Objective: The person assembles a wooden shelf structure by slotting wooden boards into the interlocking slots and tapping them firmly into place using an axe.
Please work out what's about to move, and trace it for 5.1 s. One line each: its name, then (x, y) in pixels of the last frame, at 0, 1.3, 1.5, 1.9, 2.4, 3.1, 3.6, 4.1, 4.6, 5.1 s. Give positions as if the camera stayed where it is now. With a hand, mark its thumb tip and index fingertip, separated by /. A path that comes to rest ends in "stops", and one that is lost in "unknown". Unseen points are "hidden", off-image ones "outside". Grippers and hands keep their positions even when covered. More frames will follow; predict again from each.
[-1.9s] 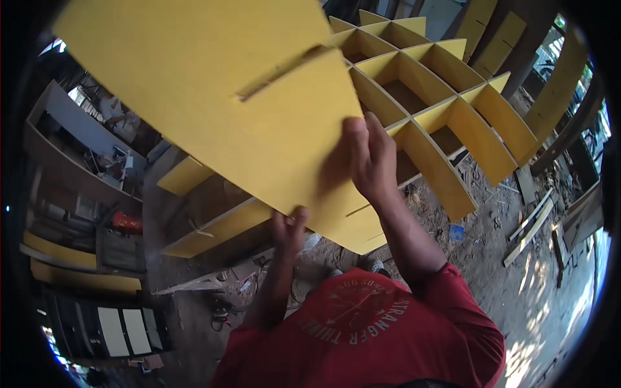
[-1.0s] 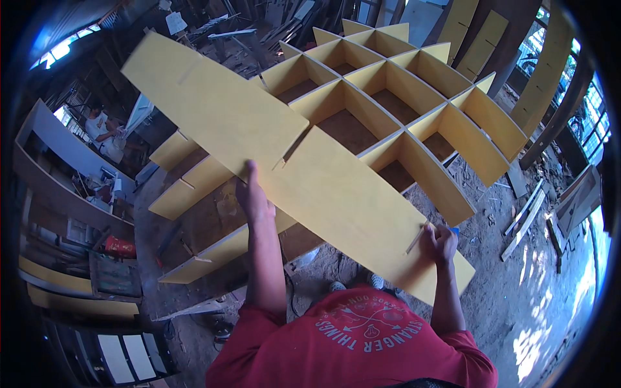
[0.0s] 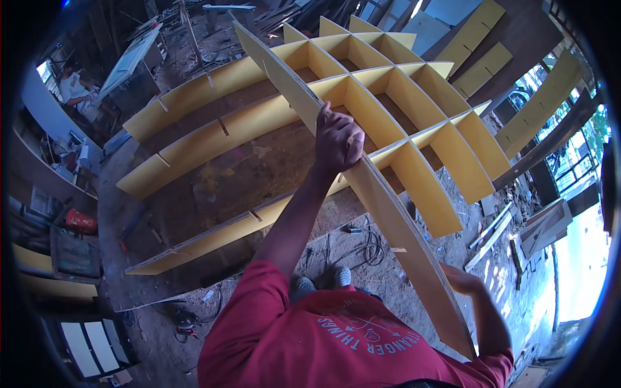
long yellow slotted board: (325, 131) (307, 103) (304, 102) (303, 98) (298, 84) (296, 81) (297, 80) (298, 82) (298, 83) (299, 88)
left hand: (360, 134)/(357, 126) (315, 59)/(306, 69) (312, 55)/(303, 65) (304, 54)/(297, 64) (277, 85)/(275, 76) (275, 123)/(265, 98) (281, 123)/(270, 98) (365, 101)/(361, 101) (369, 104)/(353, 114) (327, 175)/(324, 172)
right hand: (435, 273)/(426, 262) (409, 246)/(410, 234) (409, 234)/(410, 221) (405, 232)/(409, 219) (422, 213)/(424, 204) (409, 231)/(410, 213) (403, 230)/(408, 214) (395, 234)/(409, 220) (396, 228)/(400, 217) (394, 224)/(400, 213)

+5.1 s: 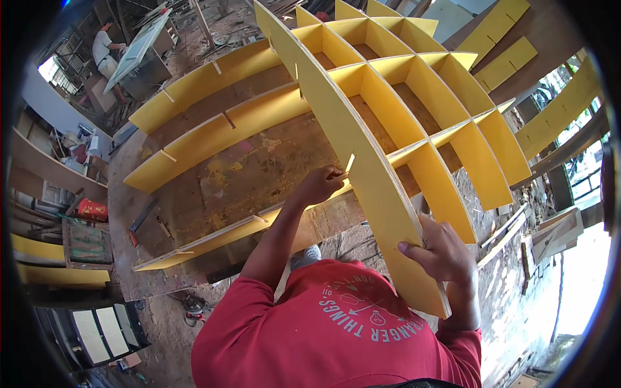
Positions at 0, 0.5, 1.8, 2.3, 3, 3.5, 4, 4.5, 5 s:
long yellow slotted board: (310, 80) (309, 80) (308, 80) (303, 72) (319, 90) (319, 90) (319, 90) (316, 133) (348, 98)
left hand: (339, 176)/(337, 172) (349, 168)/(345, 167) (343, 178)/(334, 155) (175, 218)/(172, 208) (198, 245)/(200, 248) (202, 247)/(197, 243) (257, 209)/(237, 195) (238, 206)/(224, 200) (339, 237)/(327, 232)
right hand: (403, 246)/(412, 232) (416, 244)/(428, 231) (388, 186)/(378, 138) (392, 182)/(377, 135) (296, 211)/(308, 188) (277, 252)/(283, 232) (432, 293)/(460, 282) (422, 304)/(422, 287) (510, 190)/(512, 183)

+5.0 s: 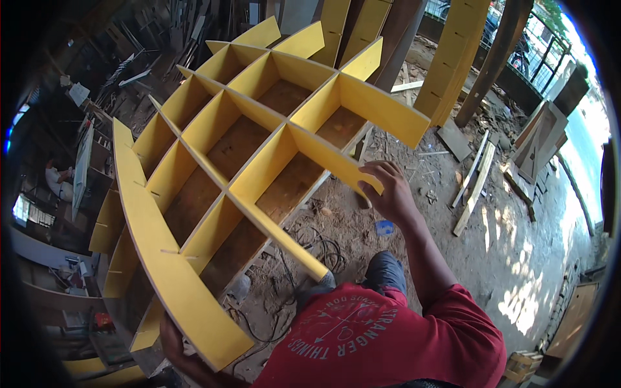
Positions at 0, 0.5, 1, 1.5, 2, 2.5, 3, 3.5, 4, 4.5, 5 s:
long yellow slotted board: (141, 209) (139, 200) (146, 228) (156, 227) (155, 188) (155, 188) (155, 188) (155, 188) (155, 188) (147, 189) (142, 190)
axe with dark handle: (176, 338) (176, 338) (176, 338) (176, 338) (176, 338) (176, 338) (176, 338) (203, 324) (223, 312) (211, 288) (198, 306)
left hand: (171, 311)/(177, 304) (191, 364)/(184, 369) (214, 361)/(201, 370) (222, 350)/(202, 351) (260, 358)/(248, 351) (218, 348)/(208, 343) (200, 328)/(191, 319) (202, 342)/(189, 329) (140, 255)/(127, 240) (161, 236)/(153, 217) (165, 237)/(157, 221)
right hand: (364, 182)/(364, 171) (357, 188)/(343, 171) (356, 177)/(338, 162) (345, 163)/(334, 146) (242, 361)/(208, 332) (195, 318)/(200, 310) (188, 387)/(198, 368) (188, 337)/(188, 328) (209, 314)/(216, 311) (200, 276)/(210, 281) (188, 296)/(198, 304)

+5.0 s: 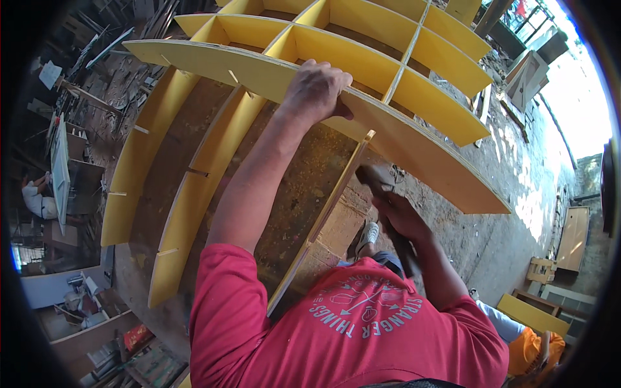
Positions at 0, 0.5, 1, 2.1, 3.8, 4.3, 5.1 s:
axe with dark handle: (390, 209) (452, 139) (407, 142) (243, 60) (242, 89) (242, 63) (274, 76)
left hand: (351, 113)/(341, 90) (354, 116)/(341, 89) (354, 112)/(332, 61) (231, 121)/(223, 119) (237, 124)/(233, 119) (236, 123)/(231, 118) (233, 120)/(224, 117)
right hand: (374, 201)/(380, 211) (434, 148)/(452, 105) (407, 160)/(416, 122) (239, 66)/(248, 46) (228, 96)/(243, 101) (242, 65)/(256, 51) (279, 85)/(292, 71)

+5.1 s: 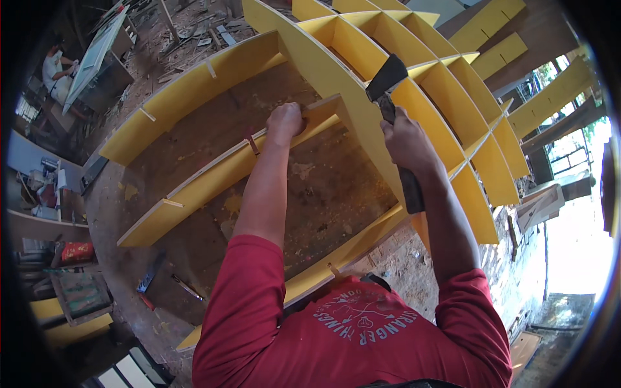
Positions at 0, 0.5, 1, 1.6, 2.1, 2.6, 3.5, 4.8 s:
long yellow slotted board: (351, 95) (351, 95) (351, 95) (343, 99) (345, 95) (343, 95) stops
axe with dark handle: (393, 118) (453, 234) (449, 240) (428, 204) (397, 66) (340, 62) (300, 25) (310, 38)
left hand: (305, 121)/(297, 113) (303, 117)/(291, 109) (302, 118)/(290, 104) (367, 137)/(382, 110) (385, 145)/(381, 111) (390, 147)/(380, 114) (378, 121)/(371, 118) (373, 118)/(366, 118)
right hand: (386, 126)/(398, 119) (445, 245)/(458, 226) (441, 249)/(456, 231) (422, 216)/(432, 195) (397, 74)/(397, 64) (345, 69)/(349, 63) (303, 26)/(310, 26) (314, 44)/(321, 43)

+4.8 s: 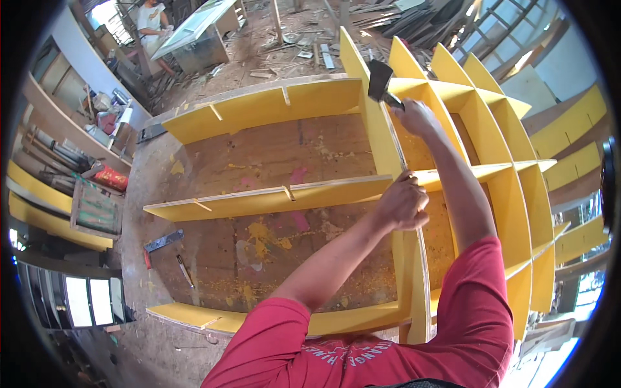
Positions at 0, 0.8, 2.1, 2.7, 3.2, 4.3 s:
axe with dark handle: (393, 100) (432, 198) outside (417, 354) (482, 284) (436, 143)
left hand: (420, 214)/(413, 211) (391, 148)/(400, 130) (414, 296)/(423, 279) (414, 297)/(424, 280) (407, 324)/(437, 299) (403, 325)/(436, 303)
right hand: (394, 108)/(404, 109) (435, 201)/(443, 203) outside/(461, 378) (404, 361)/(415, 362) (470, 296)/(479, 288) (433, 151)/(440, 153)

